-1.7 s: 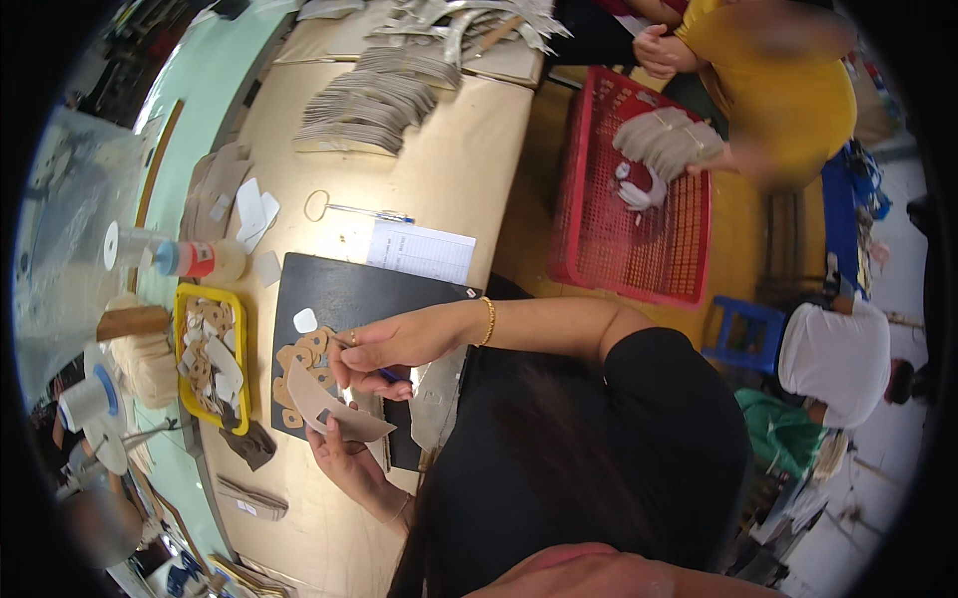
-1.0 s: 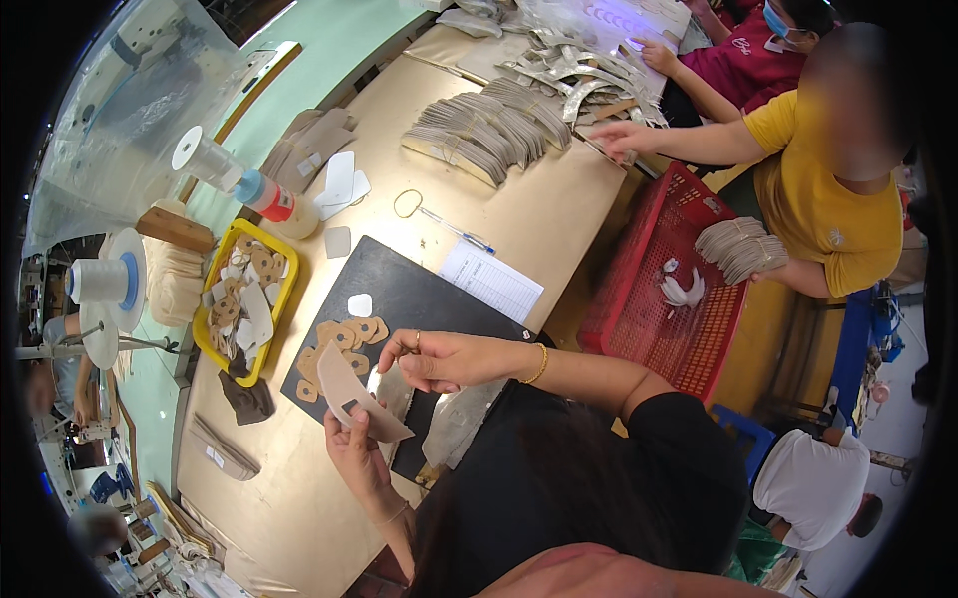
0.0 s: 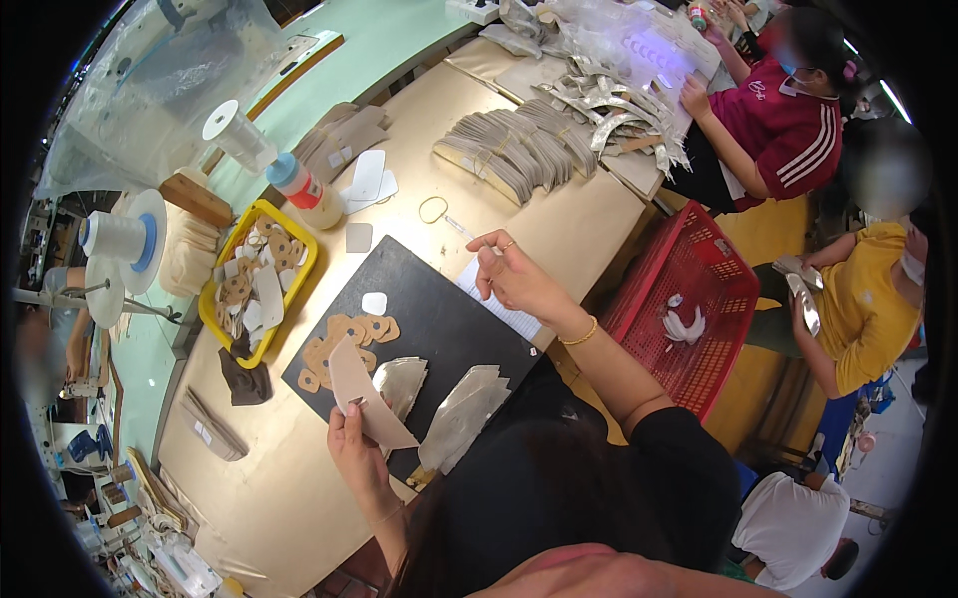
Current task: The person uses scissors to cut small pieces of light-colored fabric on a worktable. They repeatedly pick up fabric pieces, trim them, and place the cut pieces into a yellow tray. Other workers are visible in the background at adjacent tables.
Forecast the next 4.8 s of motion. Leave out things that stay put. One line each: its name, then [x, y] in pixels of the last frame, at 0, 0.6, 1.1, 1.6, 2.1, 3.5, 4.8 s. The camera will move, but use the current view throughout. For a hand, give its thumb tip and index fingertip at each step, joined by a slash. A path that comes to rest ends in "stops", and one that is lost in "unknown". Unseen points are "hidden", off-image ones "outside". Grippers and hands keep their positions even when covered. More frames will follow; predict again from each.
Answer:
small thread snips with purple handle: [494, 266] [432, 316] [372, 379] [410, 331] [390, 367] [389, 367] hidden
beige curved fabric piece with square cutout: [364, 398] [374, 378] [371, 382] [376, 366] [369, 369] [382, 374] [365, 401]
left hand: [349, 405]/[357, 396] [353, 396]/[371, 385] [355, 403]/[363, 388] [364, 390]/[377, 372] [360, 393]/[374, 373] [361, 394]/[383, 371] [330, 395]/[349, 386]
right hand: [476, 246]/[469, 252] [413, 329]/[409, 305] [382, 391]/[351, 369] [408, 351]/[387, 321] [407, 371]/[383, 355] [405, 371]/[379, 362] [410, 387]/[408, 378]

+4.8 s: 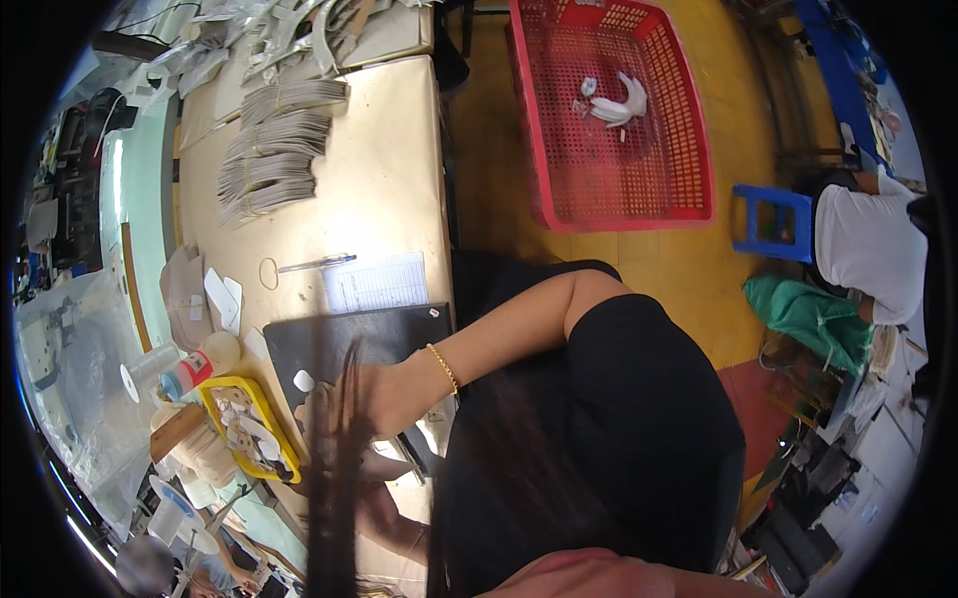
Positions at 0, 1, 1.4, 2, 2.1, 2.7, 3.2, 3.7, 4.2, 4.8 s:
small thread snips with purple handle: hidden hidden [330, 331] [315, 420] [317, 423] [337, 452] [340, 454] [336, 455] [340, 439] [340, 446]
beige curved fabric piece with square cutout: [359, 456] [350, 459] [348, 455] [340, 449] [339, 449] [333, 448] [328, 453] [328, 452] [323, 455] [324, 460]
left hand: [332, 477]/[340, 456] [347, 485]/[342, 468] [347, 480]/[338, 462] [350, 471]/[340, 459] [350, 472]/[340, 459] [352, 460]/[345, 449] [350, 468]/[338, 448] stops
right hand: [356, 444]/[347, 440] [318, 355]/[299, 362] [345, 337]/[311, 328] [331, 425]/[298, 421] [332, 428]/[298, 425] [359, 456]/[326, 460] [356, 452]/[330, 456] [352, 447]/[329, 459] [355, 434]/[325, 443] [351, 440]/[328, 450]

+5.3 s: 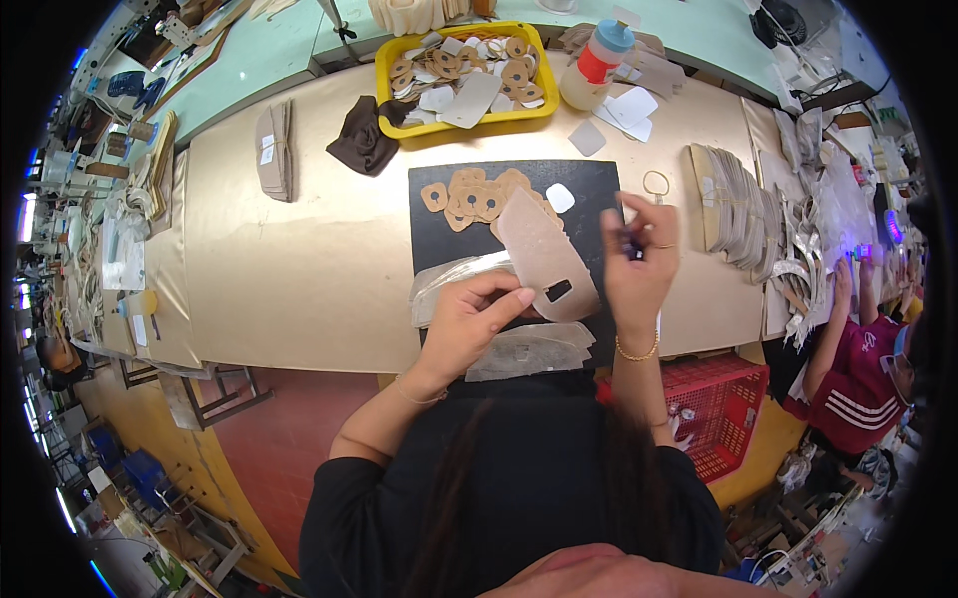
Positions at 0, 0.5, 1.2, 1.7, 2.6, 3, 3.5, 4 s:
small thread snips with purple handle: [629, 236] [596, 267] [594, 312] [578, 303] [564, 306] [569, 301] [537, 374] [563, 289]
beige curved fabric piece with square cutout: [545, 262] [535, 274] [535, 266] [523, 249] [522, 261] [513, 267] [499, 373] [524, 355]
left hand: [527, 293]/[538, 291] [515, 289]/[524, 289] [508, 277]/[514, 282] [509, 275]/[516, 272] [511, 294]/[520, 295] [507, 286]/[514, 284] [430, 269]/[429, 253] [496, 315]/[483, 298]
right hand: [573, 234]/[609, 193] [583, 242]/[600, 204] [550, 319]/[570, 268] [544, 316]/[566, 271] [548, 318]/[563, 293] [548, 317]/[559, 281] [523, 386]/[512, 370] [544, 296]/[547, 273]

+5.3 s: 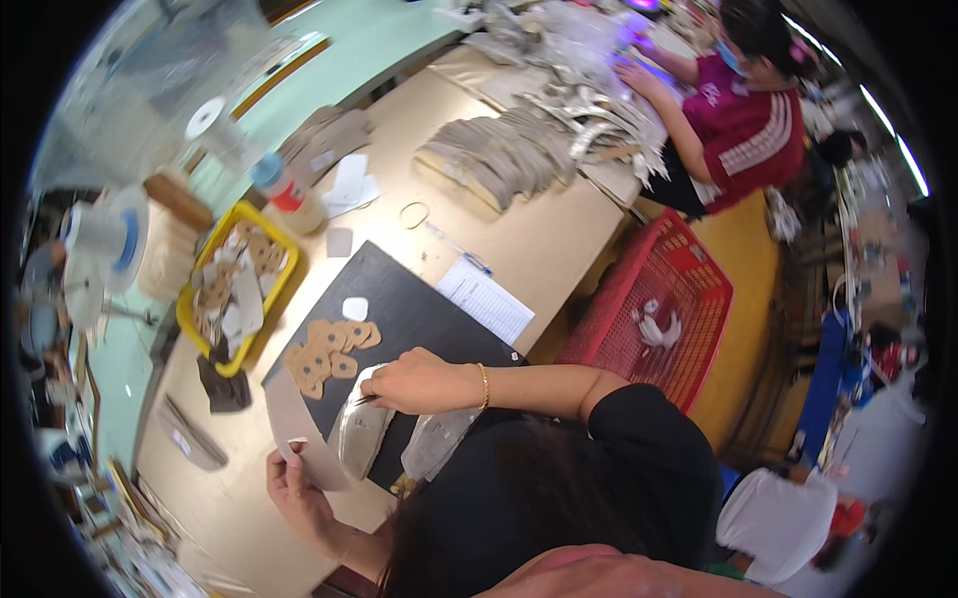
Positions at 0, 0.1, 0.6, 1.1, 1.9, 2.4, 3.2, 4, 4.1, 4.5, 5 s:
small thread snips with purple handle: [374, 398] [376, 378] [392, 348] [394, 358] [397, 356] [385, 371] [369, 390] [398, 344] [406, 322] [493, 232] [422, 309]
beige curved fabric piece with square cutout: [301, 438] [311, 429] [372, 339] [387, 348] [392, 345] [388, 361] [351, 386] [345, 392] [341, 392] [334, 399] [330, 403]
left hand: [291, 459]/[290, 449] [301, 441]/[293, 423] [343, 364]/[334, 335] [359, 369]/[345, 339] [358, 369]/[345, 341] [363, 386]/[346, 354] [355, 415]/[333, 389] [352, 413]/[330, 389] [349, 415]/[329, 391] [338, 414]/[335, 398] [364, 404]/[357, 383]
right hand: [377, 407]/[375, 392] [374, 394]/[373, 376] [400, 375]/[406, 342] [401, 381]/[406, 357] [401, 375]/[406, 360] [399, 384]/[400, 370] [382, 401]/[374, 384] [386, 355]/[383, 347] [396, 336]/[390, 329] [511, 207]/[492, 207] [421, 314]/[408, 302]

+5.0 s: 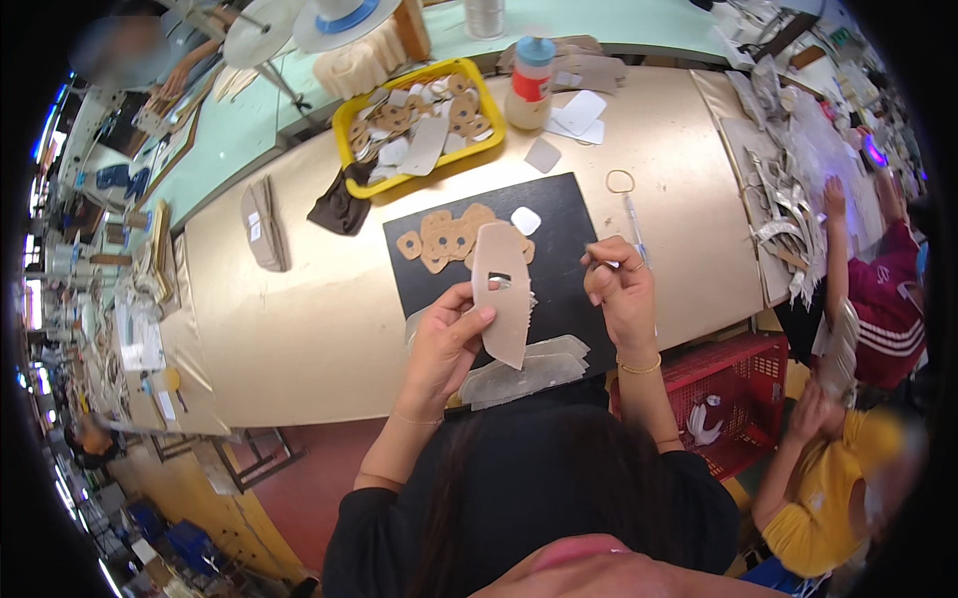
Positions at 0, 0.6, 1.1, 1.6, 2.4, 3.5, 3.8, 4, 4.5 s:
small thread snips with purple handle: [602, 266] [537, 301] [530, 303] [572, 292] [526, 300] [524, 302] [502, 305] [508, 306] [512, 292]
beige curved fabric piece with square cutout: [503, 292] [507, 295] [509, 298] [499, 294] [505, 294] [513, 300] [495, 298] [497, 299] [481, 285]
left hand: [490, 308]/[493, 285] [495, 311]/[505, 306] [494, 313]/[506, 308] [496, 318]/[484, 294] [479, 300]/[496, 295] [490, 305]/[502, 304] [470, 305]/[481, 303] [467, 304]/[473, 307] [453, 295]/[459, 291]
right hand: [598, 270]/[593, 251] [532, 316]/[530, 286] [530, 315]/[529, 294] [544, 300]/[548, 276] [532, 310]/[530, 293] [533, 312]/[533, 298] [518, 317]/[522, 300] [516, 323]/[520, 305] [517, 311]/[522, 291]

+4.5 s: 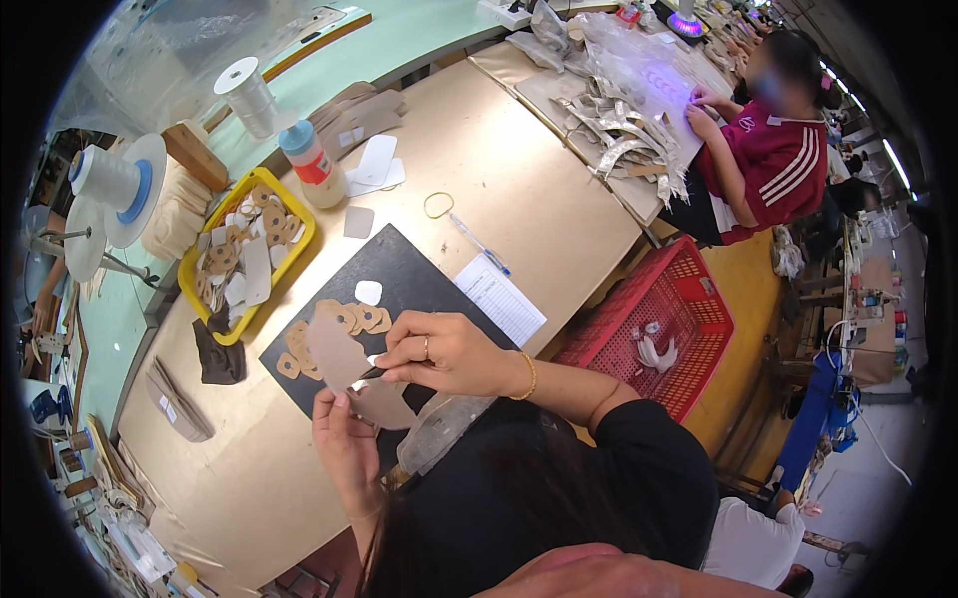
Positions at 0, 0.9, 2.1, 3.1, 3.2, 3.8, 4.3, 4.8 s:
small thread snips with purple handle: [377, 371] [369, 384] [376, 362] [392, 365] [390, 366] [390, 350] [364, 356] [375, 355]
beige curved fabric piece with square cutout: [356, 374] [333, 373] [342, 364] [344, 383] [342, 386] [340, 377] [322, 385] [331, 385]
left hand: [338, 396]/[342, 389] [342, 397]/[339, 381] [347, 394]/[348, 379] [358, 406]/[347, 374] [362, 410]/[347, 374] [369, 405]/[347, 366] [357, 411]/[332, 377] [362, 409]/[340, 378]
right hand: [391, 384]/[385, 365] [383, 394]/[374, 374] [391, 371]/[382, 354] [397, 376]/[384, 353] [392, 376]/[380, 354] [387, 358]/[377, 350] [368, 362]/[358, 352] [379, 360]/[370, 352]

